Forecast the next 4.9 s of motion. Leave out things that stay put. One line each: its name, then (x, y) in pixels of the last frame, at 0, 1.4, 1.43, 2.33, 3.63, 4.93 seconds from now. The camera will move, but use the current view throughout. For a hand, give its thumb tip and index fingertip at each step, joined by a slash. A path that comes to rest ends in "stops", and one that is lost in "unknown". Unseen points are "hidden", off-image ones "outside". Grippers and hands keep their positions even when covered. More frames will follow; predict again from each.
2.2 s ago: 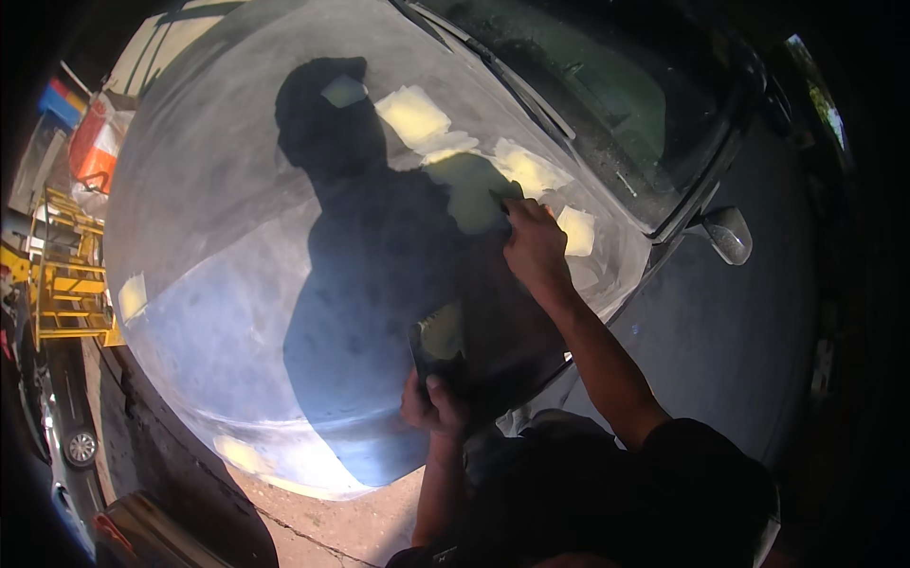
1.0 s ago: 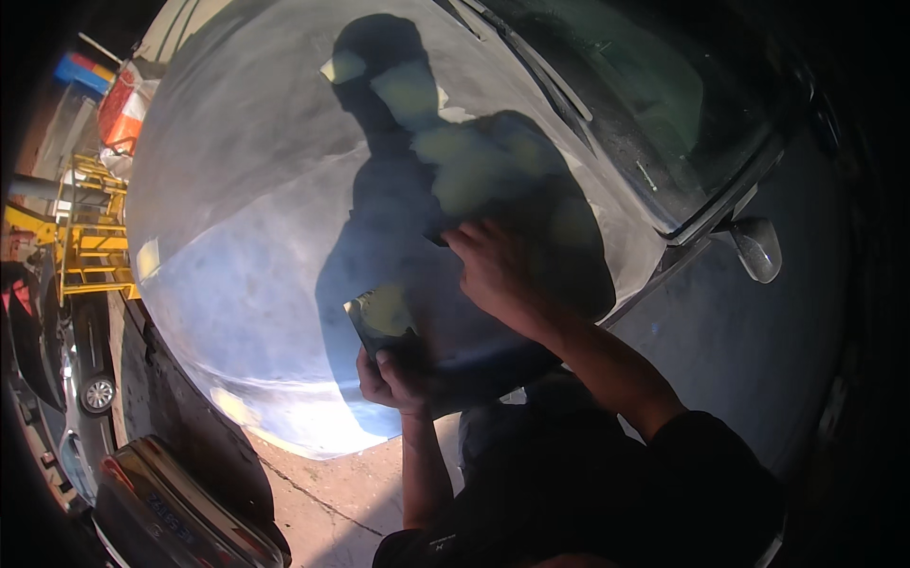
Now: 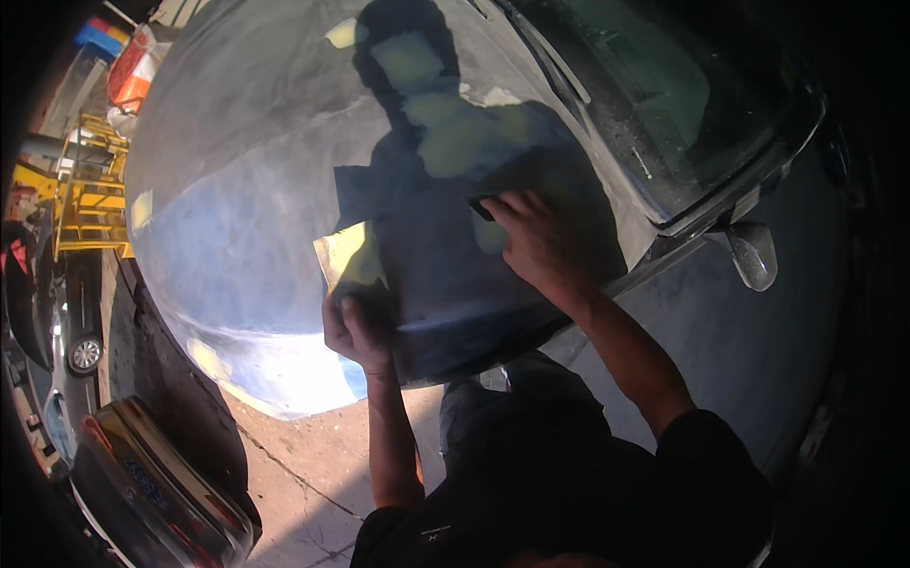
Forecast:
metal putty scraper with yellow filler: (351, 270) (384, 278) stops
dark flexible putty spreader: (492, 204) (498, 244) (501, 247) (541, 245) (521, 239) (558, 210)
left hand: (345, 298)/(348, 280) (371, 303)/(366, 281) stops
right hand: (519, 232)/(492, 204) (514, 270)/(483, 252) (515, 274)/(486, 257) (549, 266)/(522, 248) (539, 265)/(507, 244) (583, 234)/(561, 206)

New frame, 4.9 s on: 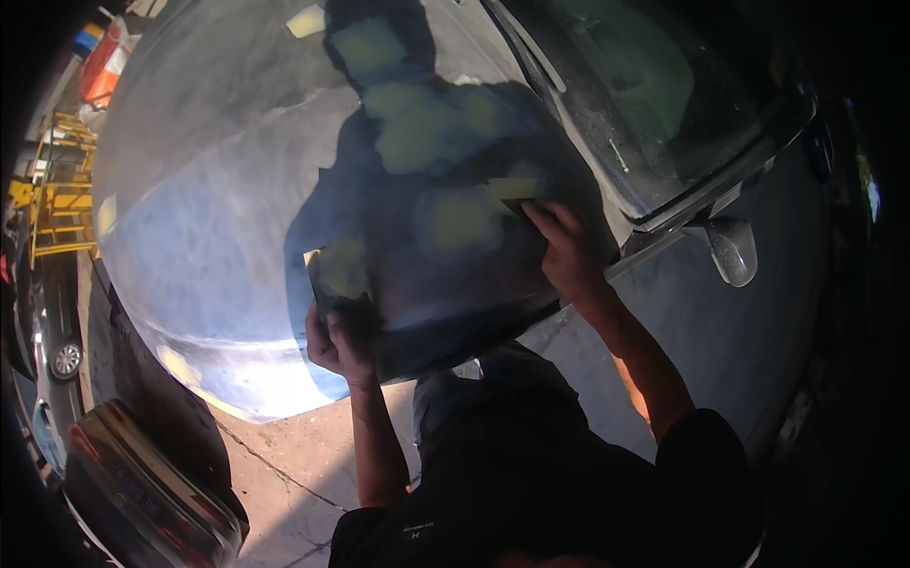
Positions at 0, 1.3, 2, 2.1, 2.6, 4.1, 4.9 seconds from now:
metal putty scraper with yellow filler: (340, 284) (510, 313) (514, 293) (497, 304) (353, 261) (359, 273) (362, 279)
dark flexible putty spreader: (528, 206) (594, 252) (543, 282) (539, 268) (558, 186) (575, 179) (526, 172)
left hand: (328, 315)/(323, 290) (481, 320)/(499, 300) (519, 311)/(516, 279) (512, 310)/(504, 283) (369, 299)/(355, 278) (368, 306)/(356, 283) (371, 311)/(360, 289)
right hand: (553, 231)/(530, 202) (595, 253)/(571, 232) (552, 269)/(526, 260) (546, 277)/(525, 264) (571, 203)/(567, 182) (577, 206)/(565, 177) (531, 203)/(530, 171)

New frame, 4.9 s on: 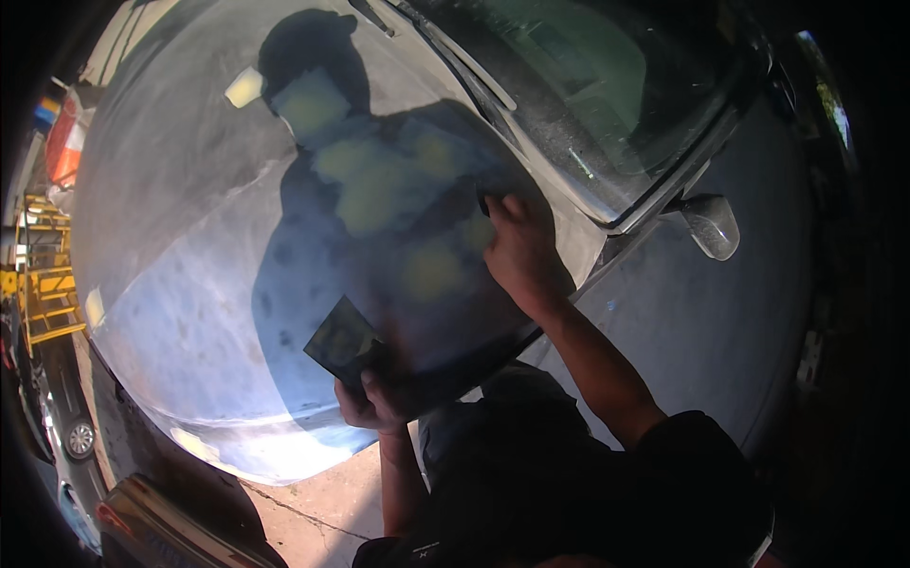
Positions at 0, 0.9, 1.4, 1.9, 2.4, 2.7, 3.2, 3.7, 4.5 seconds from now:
metal putty scraper with yellow filler: (348, 345) (345, 344) (340, 341) (326, 353) (357, 379) (366, 380) (390, 376) (344, 493) (459, 454)
dark flexible putty spreader: (489, 204) (497, 210) (533, 202) (524, 214) (462, 255) (539, 198) (503, 279) (566, 236) (556, 237)
left hand: (363, 375)/(349, 354) (361, 374)/(346, 355) (356, 374)/(341, 352) (346, 385)/(334, 367) (367, 410)/(362, 388) (375, 412)/(366, 390) (388, 411)/(384, 388) (352, 508)/(349, 491) (462, 478)/(446, 457)
right hand: (499, 234)/(492, 202) (516, 236)/(498, 206) (541, 229)/(525, 203) (535, 233)/(519, 208) (482, 274)/(464, 252) (544, 215)/(529, 192) (519, 287)/(500, 270) (579, 214)/(559, 200) (557, 233)/(542, 219)

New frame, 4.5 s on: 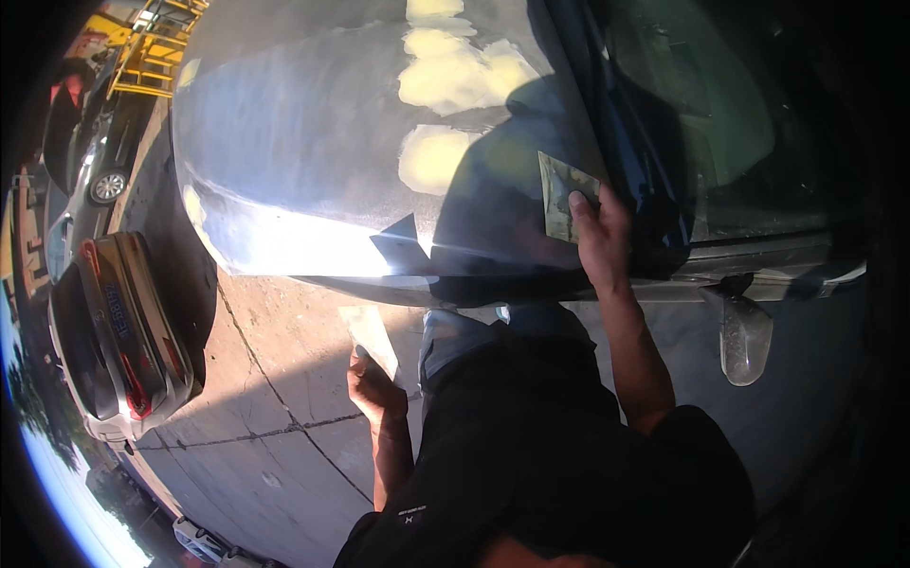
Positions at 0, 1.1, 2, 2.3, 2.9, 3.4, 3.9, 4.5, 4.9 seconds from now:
metal putty scraper with yellow filler: (371, 341) (365, 308) (360, 298) (361, 295) (363, 290) (379, 293) (490, 292) (530, 300) (591, 337)
dark flexible putty spreader: (570, 199) (491, 128) (525, 122) (482, 144) (522, 161) (486, 195) (527, 243) (573, 286) (600, 261)
left hand: (356, 360)/(360, 335) (349, 328)/(358, 315) (338, 308)/(356, 284) (341, 306)/(359, 283) (343, 302)/(359, 280) (362, 300)/(378, 287) (458, 296)/(479, 286) (503, 302)/(523, 294) (558, 325)/(575, 319)
right hand: (573, 194)/(567, 176) (509, 148)/(487, 125) (537, 148)/(520, 117) (503, 170)/(484, 138) (536, 190)/(524, 160) (503, 224)/(489, 191) (545, 266)/(517, 240) (583, 286)/(567, 261) (610, 237)/(567, 238)

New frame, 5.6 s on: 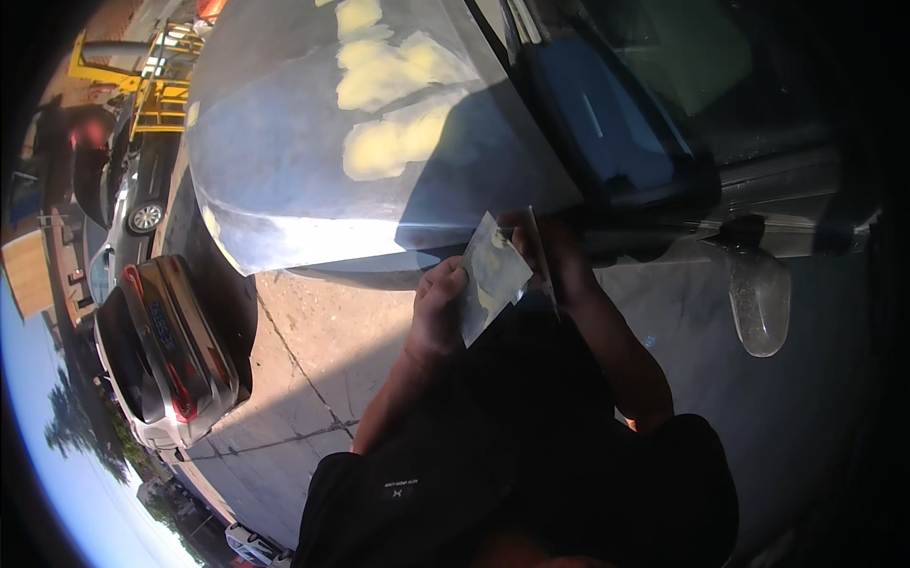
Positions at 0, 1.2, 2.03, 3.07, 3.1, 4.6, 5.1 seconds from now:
metal putty scraper with yellow filler: (491, 275) (451, 248) (418, 242) (427, 285) (427, 285) (390, 228) (354, 255)
dark flexible putty spreader: (543, 258) (469, 290) (481, 154) (406, 37) (405, 38) (377, 150) (413, 52)
left hand: (464, 272)/(492, 265) (445, 276)/(427, 253) (396, 269)/(405, 246) (401, 302)/(413, 289) (400, 303)/(413, 289) (376, 255)/(379, 234) (342, 278)/(350, 263)
right hand: (530, 218)/(497, 221) (461, 237)/(435, 243) (514, 130)/(489, 127) (442, 36)/(405, 40) (442, 38)/(405, 42) (403, 161)/(367, 170) (450, 59)/(408, 56)

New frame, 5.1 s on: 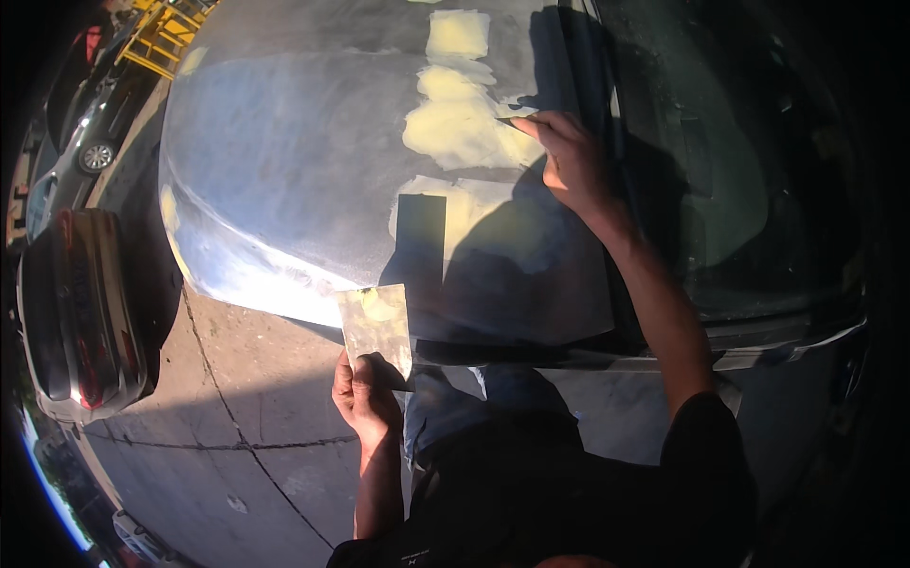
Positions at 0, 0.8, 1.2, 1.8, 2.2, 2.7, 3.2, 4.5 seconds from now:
metal putty scraper with yellow filler: (377, 334) (420, 351) (426, 351) (422, 356) (424, 356) (433, 352) (408, 350) (346, 333)
dark flexible putty spreader: (520, 119) (493, 99) (510, 130) (496, 85) (492, 103) (514, 145) (532, 93) (540, 109)
left hand: (361, 361)/(367, 340) (396, 373)/(403, 350) (401, 370)/(409, 348) (398, 376)/(407, 355) (398, 376)/(408, 356) (408, 371)/(417, 350) (384, 370)/(395, 347) (317, 348)/(334, 330)
right hand: (553, 147)/(516, 123) (523, 121)/(488, 103) (531, 163)/(496, 142) (525, 106)/(492, 87) (517, 128)/(483, 108) (531, 179)/(497, 163) (539, 109)/(535, 96) (533, 134)/(533, 122)

